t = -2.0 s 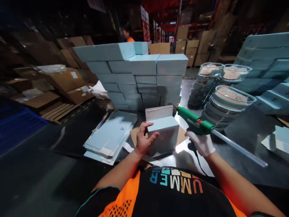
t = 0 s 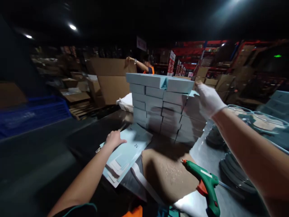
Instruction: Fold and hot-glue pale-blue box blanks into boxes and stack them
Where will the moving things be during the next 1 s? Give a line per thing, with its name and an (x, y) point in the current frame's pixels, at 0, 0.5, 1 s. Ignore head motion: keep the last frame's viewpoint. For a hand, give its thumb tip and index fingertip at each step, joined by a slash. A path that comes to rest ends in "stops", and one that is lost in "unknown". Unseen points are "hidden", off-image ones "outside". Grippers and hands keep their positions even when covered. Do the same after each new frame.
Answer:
pale-blue cardboard box: (126, 149) (175, 143) (199, 160)
left hand: (126, 140)/(121, 135) (168, 157)/(170, 151) (190, 177)/(178, 136)

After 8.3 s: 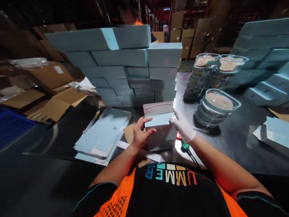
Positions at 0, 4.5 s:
pale-blue cardboard box: (160, 128) (168, 31)
pale-blue cardboard box: (105, 131) (111, 129)
left hand: (155, 129)/(151, 120) (104, 128)/(94, 124)
right hand: (171, 118)/(168, 110) (193, 79)/(203, 76)

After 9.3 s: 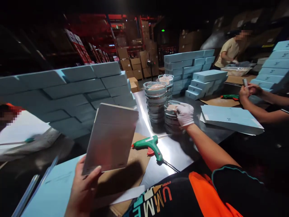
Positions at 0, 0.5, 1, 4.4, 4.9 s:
green hot glue gun: (150, 145) (150, 145) (150, 145) hidden (145, 132)
pale-blue cardboard box: hidden hidden (138, 120) (111, 160) (118, 159)
glass food container with clear lid: (175, 109) (171, 121) (162, 114) hidden hidden
right hand: (175, 111)/(174, 111) (157, 122)/(156, 126) (163, 110)/(159, 108) unknown

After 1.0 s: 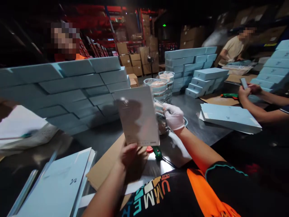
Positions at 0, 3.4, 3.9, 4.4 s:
green hot glue gun: (157, 151) hidden (145, 130) (149, 146)
pale-blue cardboard box: (138, 118) (110, 157) (117, 156) (121, 155)
left hand: (137, 140)/(137, 133) (100, 163)/(97, 154) (114, 159)/(107, 151) (110, 161)/(107, 151)

